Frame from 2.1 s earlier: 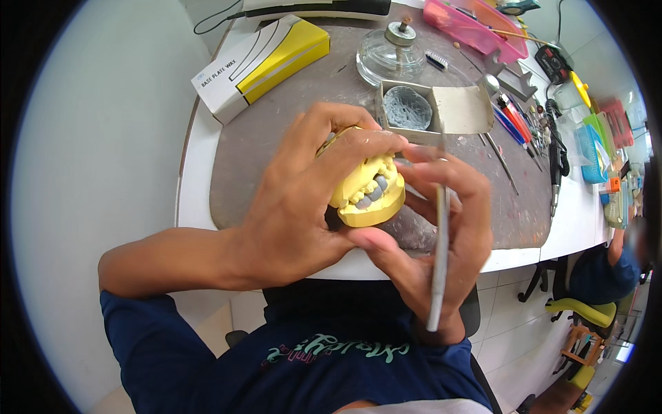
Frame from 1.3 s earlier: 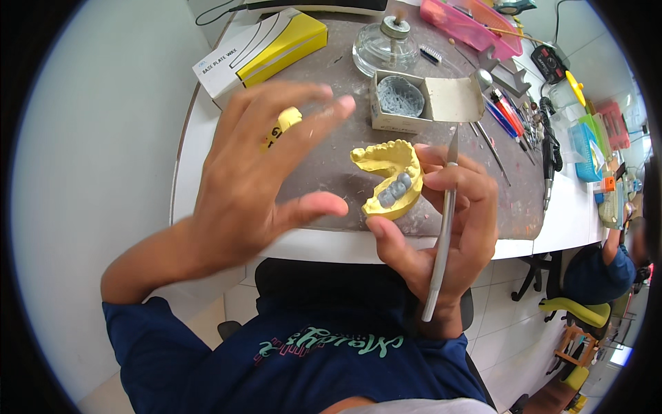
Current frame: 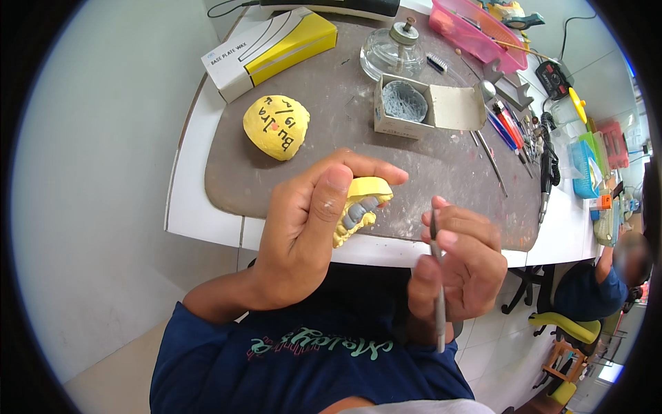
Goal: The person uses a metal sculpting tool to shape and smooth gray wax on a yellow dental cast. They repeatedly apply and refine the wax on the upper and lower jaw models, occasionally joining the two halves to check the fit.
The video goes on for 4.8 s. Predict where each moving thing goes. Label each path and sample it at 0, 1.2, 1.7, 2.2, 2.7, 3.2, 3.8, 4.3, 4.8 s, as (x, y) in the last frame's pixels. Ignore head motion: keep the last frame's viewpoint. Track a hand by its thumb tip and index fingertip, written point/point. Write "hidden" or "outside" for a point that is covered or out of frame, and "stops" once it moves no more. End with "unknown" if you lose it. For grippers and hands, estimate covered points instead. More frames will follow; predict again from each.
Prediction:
yellow dental cast with gray wax teeth: (360, 207) (362, 209) (361, 209) (361, 209) (364, 207) (385, 199) (367, 204) (349, 137) (347, 105)
craft knife with silver handle: (439, 279) (408, 286) (420, 278) (418, 277) (432, 283) (547, 161) (488, 123) (507, 145) hidden
double-ended metal wax sculpting tool: (492, 162) (492, 162) (492, 162) (492, 162) (492, 162) (492, 162) (492, 162) (548, 100) (477, 50)
left hand: (342, 169)/(389, 173) (345, 167)/(393, 186) (343, 161)/(395, 184) (344, 163)/(396, 186) (347, 168)/(393, 183) (376, 230)/(375, 185) (341, 241)/(355, 207) (337, 159)/(349, 123) (326, 77)/(354, 77)
right hand: (413, 252)/(440, 234) (377, 240)/(393, 239) (374, 250)/(410, 246) (374, 251)/(406, 248) (391, 269)/(425, 252) (529, 164)/(532, 148) (497, 161)/(495, 143) (514, 67)/(499, 77) (462, 62)/(467, 57)

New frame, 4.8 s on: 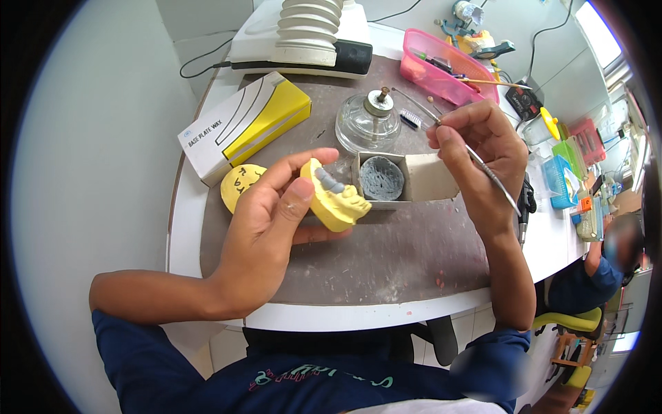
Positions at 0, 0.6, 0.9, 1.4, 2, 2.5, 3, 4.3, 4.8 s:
yellow dental cast with gray wax teeth: (333, 197) (330, 196) (332, 199) (335, 203) (344, 228) (347, 224) (348, 223) (354, 209) (354, 214)
double-ended metal wax sculpting tool: (464, 147) (448, 131) (449, 132) (449, 134) (439, 190) (434, 190) (437, 189) (438, 188) (432, 190)
left hand: (311, 178)/(336, 158) (346, 223)/(332, 158) (348, 227)/(336, 164) (348, 232)/(338, 170) (349, 261)/(348, 208) (352, 258)/(350, 208) (354, 255)/(351, 209) (360, 238)/(356, 193) (364, 243)/(354, 200)
right hand: (443, 131)/(447, 125) (437, 125)/(441, 119) (440, 125)/(443, 117) (438, 129)/(442, 120) (429, 205)/(438, 195) (415, 201)/(424, 194) (420, 197)/(431, 190) (423, 202)/(432, 194) (419, 204)/(429, 196)

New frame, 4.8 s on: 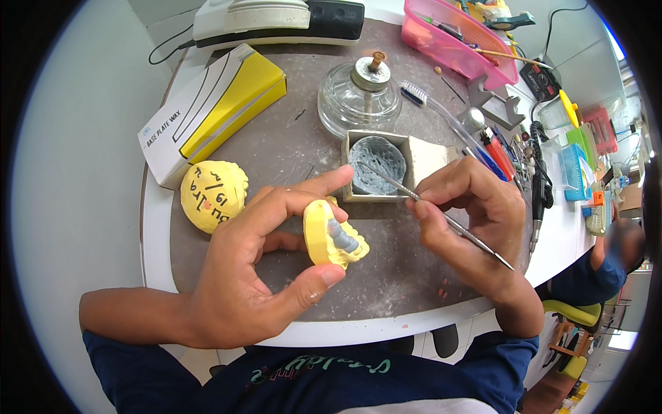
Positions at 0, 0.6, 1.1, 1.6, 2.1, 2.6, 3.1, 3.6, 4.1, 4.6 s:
yellow dental cast with gray wax teeth: (333, 235) (333, 236) (324, 226) (316, 213) (319, 223) (319, 226) (319, 227) (320, 225) stops
double-ended metal wax sculpting tool: (437, 212) (441, 212) (492, 185) (487, 127) (418, 270) (410, 277) (409, 275) (412, 274) (414, 277) (513, 150)
left hand: (343, 273)/(334, 214) (342, 274)/(335, 218) (331, 264)/(326, 202) (326, 253)/(317, 175) (330, 266)/(316, 206) (335, 272)/(320, 210) stops
right hand: (419, 211)/(432, 203) (419, 211)/(431, 201) (465, 176)/(478, 163) (471, 117)/(475, 106) (395, 272)/(410, 250) (383, 275)/(408, 263) (383, 272)/(404, 261) (387, 271)/(408, 260) (385, 275)/(408, 263) (488, 129)/(495, 122)

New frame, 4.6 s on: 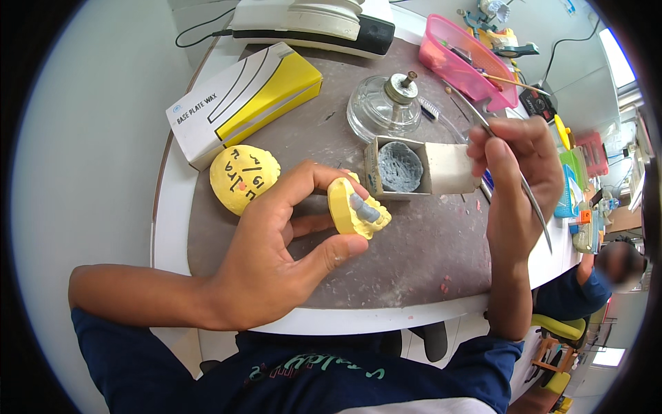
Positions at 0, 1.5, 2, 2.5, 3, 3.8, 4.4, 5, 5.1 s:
yellow dental cast with gray wax teeth: (356, 208) (354, 227) (359, 226) (358, 223) (349, 201) (351, 206) stops
double-ended metal wax sculpting tool: (509, 157) (448, 210) (444, 210) (458, 208) (486, 132) (431, 249) stops
left hand: (365, 246)/(358, 193) (364, 270)/(356, 209) (370, 263)/(356, 209) (366, 261)/(357, 204) (357, 233)/(347, 188) (366, 247)/(350, 187) (363, 250)/(350, 189) stops
right hand: (491, 139)/(496, 135) (428, 210)/(440, 199) (425, 207)/(437, 201) (437, 205)/(450, 198) (467, 124)/(474, 118) (406, 246)/(424, 235) stops

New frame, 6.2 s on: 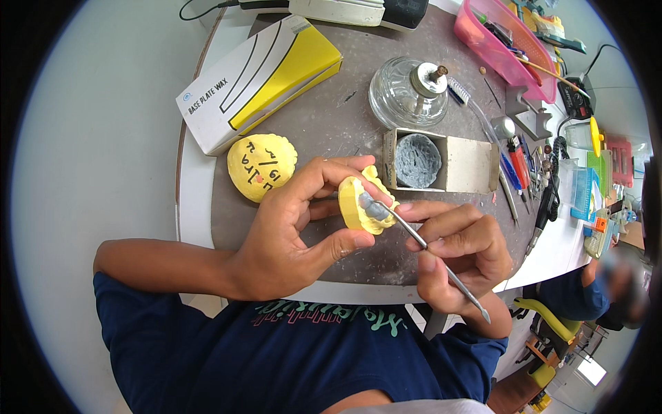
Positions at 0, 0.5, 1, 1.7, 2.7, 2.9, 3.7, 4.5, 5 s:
yellow dental cast with gray wax teeth: (365, 202) (366, 199) (366, 207) (373, 211) stops
double-ended metal wax sculpting tool: (438, 257) (515, 206) (512, 147) (468, 227) (455, 214) (499, 211) (445, 249) (440, 253) (440, 254)
left hand: (371, 245)/(367, 188) (370, 233)/(370, 168) (371, 244)/(369, 177) (375, 253)/(372, 181) (378, 252)/(376, 183) (375, 248)/(373, 183) (373, 253)/(368, 191) (374, 250)/(373, 193) (376, 252)/(373, 192)
right hand: (416, 250)/(430, 245) (502, 211)/(520, 201) (493, 129)/(501, 122) (446, 213)/(461, 210) (434, 202)/(446, 201) (476, 195)/(490, 194) (424, 250)/(447, 236) (419, 248)/(437, 243) (419, 248)/(436, 244)

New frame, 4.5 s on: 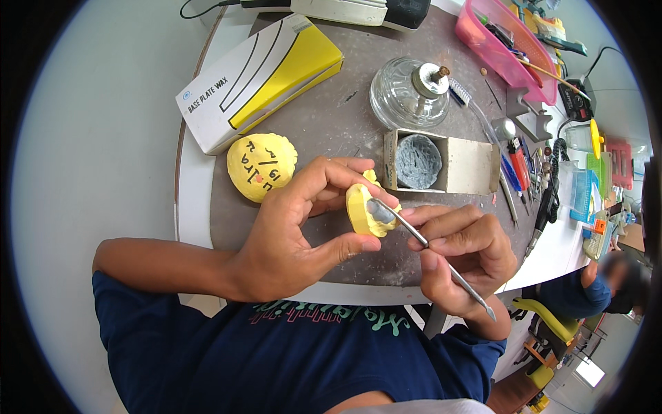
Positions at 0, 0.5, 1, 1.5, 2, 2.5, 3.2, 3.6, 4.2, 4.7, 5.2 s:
double-ended metal wax sculpting tool: (438, 255) (438, 256) (438, 257) (438, 256) (435, 257) (437, 255) (581, 239) (539, 162) (518, 142) (497, 207) (457, 220)
left hand: (372, 251)/(371, 195) (374, 253)/(371, 194) (374, 252)/(371, 192) (373, 252)/(371, 192) (372, 252)/(371, 192) (373, 252)/(371, 192) (365, 240)/(366, 170) (363, 231)/(367, 156) (370, 244)/(367, 171) (370, 255)/(369, 173) (366, 262)/(367, 179)
right hand: (416, 250)/(435, 245) (417, 249)/(434, 246) (418, 251)/(434, 246) (417, 250)/(433, 244) (414, 251)/(433, 247) (417, 251)/(434, 245) (574, 247)/(580, 223) (536, 153)/(530, 133) (500, 135)/(506, 117) (475, 201)/(486, 182) (445, 215)/(454, 203)

